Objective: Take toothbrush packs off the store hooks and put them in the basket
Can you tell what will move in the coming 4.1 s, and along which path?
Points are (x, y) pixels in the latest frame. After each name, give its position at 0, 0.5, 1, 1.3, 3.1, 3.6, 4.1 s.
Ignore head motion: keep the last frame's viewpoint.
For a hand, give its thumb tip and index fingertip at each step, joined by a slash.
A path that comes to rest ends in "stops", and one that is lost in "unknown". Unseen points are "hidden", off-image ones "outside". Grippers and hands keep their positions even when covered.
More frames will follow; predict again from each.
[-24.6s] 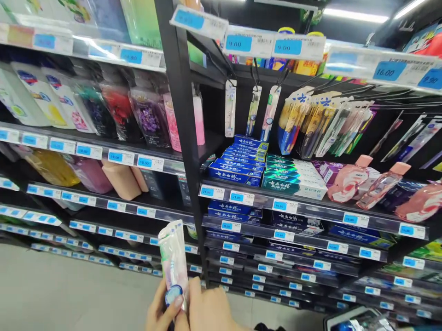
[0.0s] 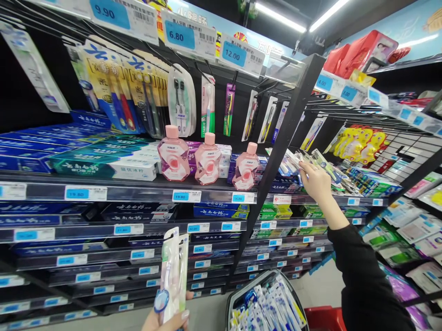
bunch of pink and green toothbrush packs: hidden hidden (173, 278) (166, 284) (290, 162) stops
green pack of black-bristled toothbrushes: hidden hidden (185, 273) (182, 272) hidden hidden (188, 282)
right hand: (302, 170)/(299, 163) (306, 169)/(305, 161) outside/(194, 307) (207, 323)/(201, 308) (293, 173)/(288, 166) (288, 176)/(290, 165) (223, 304)/(224, 269)

